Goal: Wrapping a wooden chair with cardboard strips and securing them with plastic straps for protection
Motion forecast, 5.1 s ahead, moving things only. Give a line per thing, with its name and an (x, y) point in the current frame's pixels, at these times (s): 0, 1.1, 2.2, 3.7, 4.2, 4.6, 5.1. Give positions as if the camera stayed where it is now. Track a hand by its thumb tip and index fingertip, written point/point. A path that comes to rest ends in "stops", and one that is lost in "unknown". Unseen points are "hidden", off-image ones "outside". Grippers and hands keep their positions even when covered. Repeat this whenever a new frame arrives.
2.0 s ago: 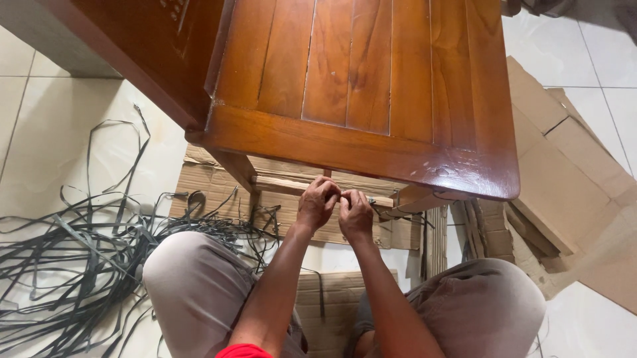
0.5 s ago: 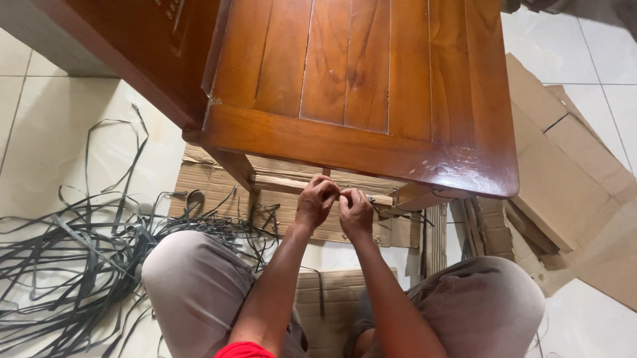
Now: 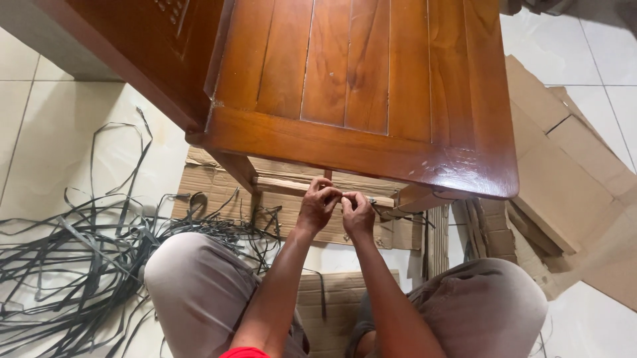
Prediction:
varnished wooden chair: (346, 80) (346, 80) (346, 80) (346, 80) (357, 63) (360, 52) (363, 64)
short black plastic strap: (341, 197) (341, 198) (341, 201) (367, 182) stops
left hand: (340, 197)/(341, 195) (336, 193)/(335, 194) (337, 194)/(336, 194) (240, 190)/(217, 188) (225, 143)/(223, 130) (281, 146)/(265, 144) (281, 163)/(264, 166)
right hand: (344, 200)/(343, 198) (343, 201)/(345, 203) (342, 206)/(344, 210) (406, 217)/(421, 220) (423, 182)/(458, 181) (445, 150)/(471, 150) (447, 153)/(476, 153)

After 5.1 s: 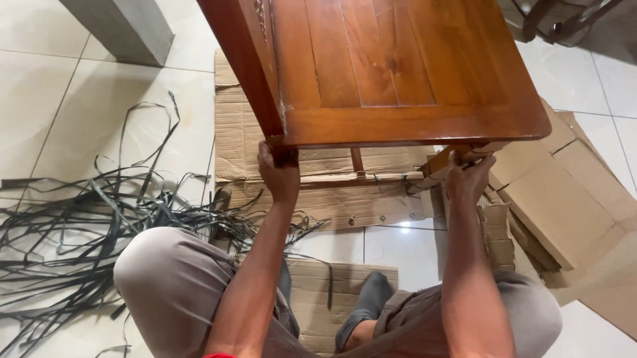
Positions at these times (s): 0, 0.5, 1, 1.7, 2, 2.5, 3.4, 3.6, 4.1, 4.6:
varnished wooden chair: (378, 60) (367, 73) stops
knotted black plastic strap: hidden hidden hidden hidden hidden (225, 243) (237, 243) (243, 245) stops
left hand: (296, 144)/(281, 144) (284, 199)/(271, 182) (282, 238)/(289, 224) (228, 258)/(226, 257) (205, 248)/(204, 244) (239, 230)/(238, 229) (281, 247)/(281, 241) (285, 255)/(286, 249) (253, 212)/(254, 210) (240, 214)/(238, 209)
right hand: (451, 152)/(478, 154) (372, 205)/(387, 205) (320, 233)/(328, 227) (280, 241)/(285, 235) (283, 237)/(287, 231) (283, 238)/(287, 233) (276, 210)/(268, 216) (272, 223)/(270, 221) (282, 238)/(283, 234) (290, 251)/(287, 246)

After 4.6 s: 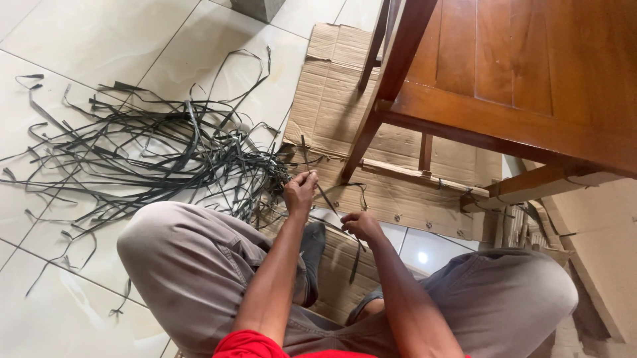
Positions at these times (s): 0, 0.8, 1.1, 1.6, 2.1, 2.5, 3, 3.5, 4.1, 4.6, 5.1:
knotted black plastic strap: (326, 199) (342, 188) stops
black plastic strap: hidden hidden hidden (290, 212) (323, 193) (330, 195) (364, 197) (394, 212) (393, 201) (399, 196) (394, 195)
left hand: (314, 176)/(313, 172) (287, 213)/(286, 209) (297, 222)/(298, 220) (289, 223)/(292, 225) (317, 171)/(313, 167) (330, 180)/(325, 169) (364, 182)/(362, 173) (387, 198)/(402, 178) (392, 192)/(389, 181) (389, 193)/(391, 182) (399, 179)/(390, 179)
right hand: (344, 226)/(341, 221) (336, 227)/(335, 223) (335, 225)/(334, 221) (337, 220)/(335, 218) (337, 198)/(335, 196) (332, 196)/(331, 190) (365, 202)/(364, 206) (400, 214)/(400, 221) (398, 205)/(398, 211) (399, 192)/(400, 195) (404, 182)/(402, 190)

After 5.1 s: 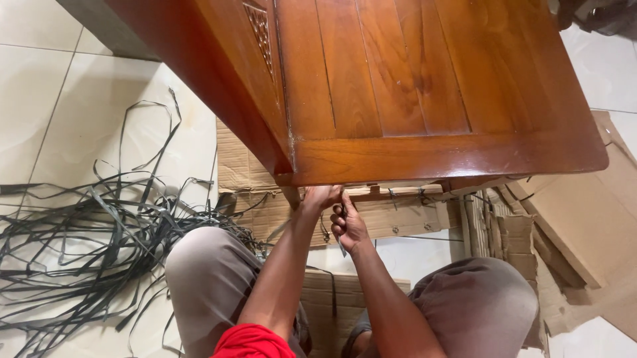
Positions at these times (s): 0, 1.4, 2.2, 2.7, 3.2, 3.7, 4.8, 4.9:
black plastic strap: (340, 207) (346, 196) (350, 194) (345, 192) (348, 185) (346, 186) (339, 190) (338, 191)
left hand: (342, 185)/(335, 186) (344, 195)/(349, 190) (347, 196)/(351, 190) (347, 191)/(352, 185) (347, 186)/(344, 180) (345, 180)/(340, 185) (327, 179)/(328, 177) (331, 176)/(330, 177)
right hand: (345, 194)/(344, 204) (339, 205)/(343, 197) (347, 194)/(359, 193) (348, 196)/(347, 193) (352, 188)/(349, 190) (345, 188)/(345, 188) (344, 208)/(338, 202) (343, 209)/(338, 203)

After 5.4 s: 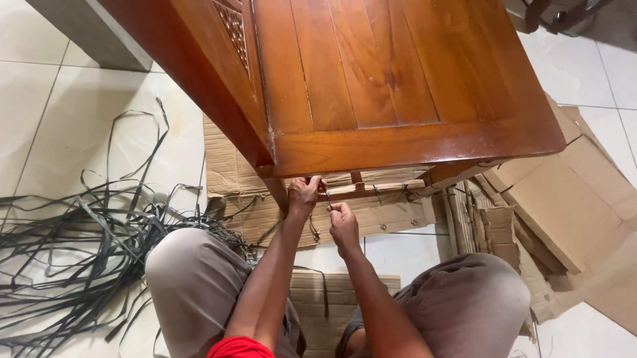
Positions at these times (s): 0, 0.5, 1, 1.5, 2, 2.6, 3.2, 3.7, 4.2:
left hand: (324, 176)/(326, 187) (330, 178)/(330, 187) (322, 197)/(331, 189) (327, 197)/(330, 192) stops
right hand: (333, 214)/(327, 208) (330, 196)/(327, 192) (331, 193)/(327, 194) (331, 192)/(330, 196) (332, 194)/(335, 195) (330, 198)/(328, 195) stops

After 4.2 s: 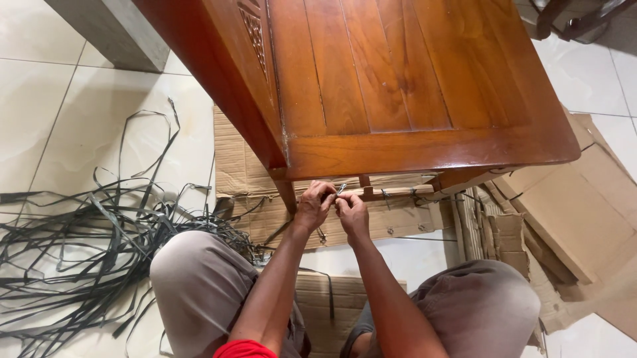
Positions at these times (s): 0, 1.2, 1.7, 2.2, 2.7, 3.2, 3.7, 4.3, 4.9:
black plastic strap: (337, 193) (339, 194) (337, 195) (336, 203) (337, 204) (337, 204) (344, 201) (344, 211) (344, 211)
left hand: (334, 196)/(335, 195) (335, 200)/(339, 197) (333, 197)/(337, 197) (329, 194)/(333, 193) (334, 196)/(335, 194) (334, 193)/(334, 192) (332, 192)/(336, 184) (354, 195)/(355, 188) (316, 178)/(270, 158)
right hand: (337, 201)/(335, 197) (339, 199)/(337, 197) (337, 197)/(337, 197) (340, 210)/(339, 210) (340, 216)/(335, 212) (338, 220)/(333, 216) (356, 209)/(350, 209) (488, 170)/(488, 173) (543, 166)/(543, 145)

